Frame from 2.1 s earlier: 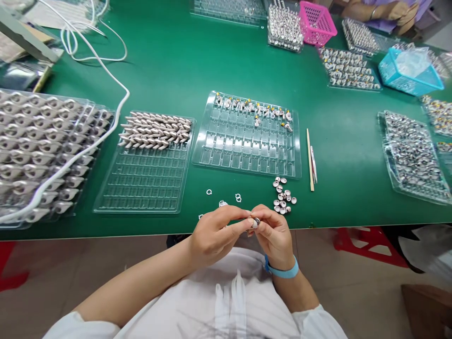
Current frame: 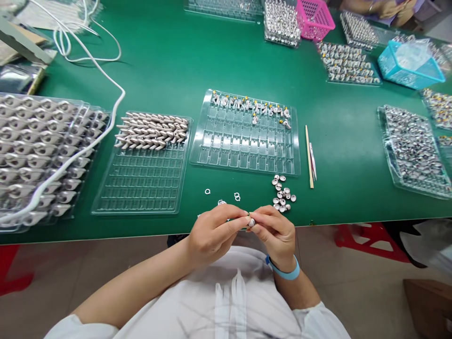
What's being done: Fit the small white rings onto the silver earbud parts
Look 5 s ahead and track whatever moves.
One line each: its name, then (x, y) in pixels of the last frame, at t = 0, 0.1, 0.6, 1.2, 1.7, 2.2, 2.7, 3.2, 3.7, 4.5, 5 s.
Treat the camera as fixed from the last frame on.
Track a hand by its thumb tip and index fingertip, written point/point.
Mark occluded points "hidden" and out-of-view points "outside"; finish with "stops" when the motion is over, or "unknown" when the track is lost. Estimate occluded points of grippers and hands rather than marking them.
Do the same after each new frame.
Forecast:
silver earbud with cap: (251, 222) (251, 223) (252, 223) (252, 224) (253, 224) (251, 223) (249, 222) (249, 223) (248, 217) (247, 210) (251, 215)
left hand: (237, 223)/(250, 222) (237, 223)/(251, 223) (237, 224)/(252, 223) (238, 223)/(253, 224) (238, 224)/(254, 226) (237, 223)/(252, 224) (236, 222)/(249, 223) (237, 222)/(249, 223) (236, 218)/(253, 212) (238, 216)/(253, 209) (240, 220)/(252, 216)
right hand: (252, 228)/(253, 216) (253, 229)/(253, 217) (254, 229)/(253, 218) (255, 229)/(254, 219) (254, 230)/(254, 219) (253, 230)/(253, 219) (253, 228)/(251, 218) (253, 229)/(251, 217) (253, 224)/(248, 211) (249, 218)/(241, 208) (254, 221)/(248, 208)

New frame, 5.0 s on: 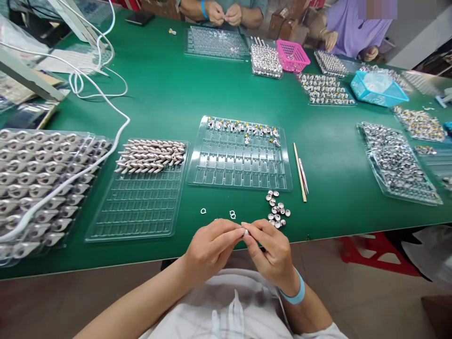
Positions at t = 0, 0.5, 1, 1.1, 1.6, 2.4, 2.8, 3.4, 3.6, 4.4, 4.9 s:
silver earbud with cap: (245, 233) (243, 235) (243, 232) (244, 232) (242, 235) (240, 232) (239, 230) (237, 225) (235, 224) (155, 168) (166, 168)
left hand: (235, 239)/(246, 234) (233, 241)/(244, 238) (234, 239)/(244, 234) (234, 239)/(244, 234) (231, 242)/(243, 238) (231, 240)/(246, 235) (228, 237)/(244, 234) (239, 229)/(237, 228) (238, 228)/(237, 225) (153, 175)/(155, 173) (165, 169)/(161, 177)
right hand: (249, 239)/(242, 226) (246, 243)/(237, 227) (247, 238)/(237, 225) (247, 238)/(237, 225) (245, 241)/(235, 234) (245, 239)/(235, 230) (243, 238)/(233, 229) (258, 233)/(251, 216) (257, 234)/(247, 222) (248, 229)/(239, 221) (247, 232)/(239, 223)

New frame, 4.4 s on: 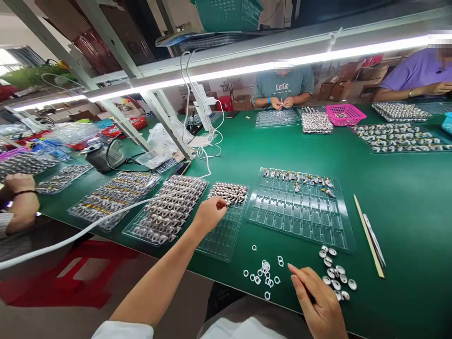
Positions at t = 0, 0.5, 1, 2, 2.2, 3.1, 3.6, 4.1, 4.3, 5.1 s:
clear plastic tray: (297, 207) (297, 207) (297, 207) (293, 204) (292, 203) (310, 225) (320, 200) (334, 188) (357, 205) (432, 220)
batch of silver earbud parts with yellow tabs: (297, 179) (297, 179) (297, 179) (295, 179) (296, 178) (301, 211) (304, 223) stops
left hand: (225, 208)/(225, 206) (231, 204)/(228, 210) (244, 222)/(239, 219) (263, 191)/(260, 184) unknown
right hand: (296, 282)/(287, 267) (296, 285)/(287, 270) (312, 292)/(302, 274) (347, 234)/(343, 218) (349, 231)/(342, 213) outside/(439, 260) outside/(447, 212) outside outside outside/(443, 262)

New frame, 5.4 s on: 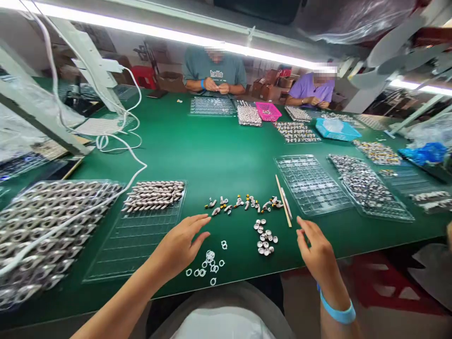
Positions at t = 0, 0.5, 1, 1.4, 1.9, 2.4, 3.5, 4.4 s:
silver earbud part with yellow tab: (216, 212) (216, 210) (232, 248) (235, 259) (233, 261) (237, 256) (243, 253) (240, 252)
left hand: (206, 232)/(212, 220) (215, 211)/(216, 214) (231, 250)/(228, 254) (234, 263)/(235, 263) (232, 259)/(234, 262) (230, 258)/(235, 256) (234, 258)/(241, 253) (232, 255)/(235, 261)
right hand: (300, 232)/(295, 217) (250, 262)/(240, 252) (247, 259)/(242, 245) (241, 268)/(233, 251) (240, 263)/(237, 261) (242, 265)/(237, 260) (243, 260)/(242, 259) (240, 254)/(240, 260)

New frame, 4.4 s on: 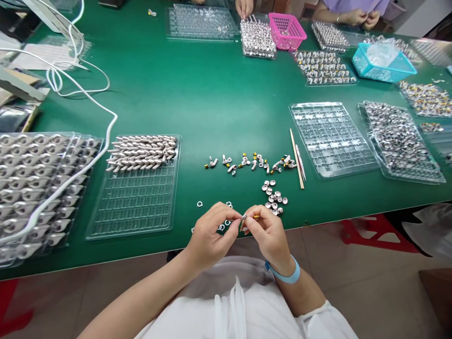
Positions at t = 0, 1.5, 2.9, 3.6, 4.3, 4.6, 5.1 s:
silver earbud part with yellow tab: (248, 218) (273, 228) (255, 225) (242, 219) (241, 220) (241, 222) (241, 224)
small white ring: hidden hidden (248, 208) (238, 219) (236, 221) (236, 223) (235, 225)
left hand: (238, 220)/(241, 226) (216, 201)/(222, 204) (249, 213)/(251, 206) (238, 224)/(239, 219) (237, 223)/(240, 221) (238, 224)/(239, 223) (237, 228)/(238, 223)
right hand: (247, 218)/(247, 223) (272, 229)/(273, 235) (257, 230)/(255, 230) (246, 220)/(246, 227) (243, 222)/(245, 228) (243, 223)/(245, 227) (242, 226)/(245, 229)

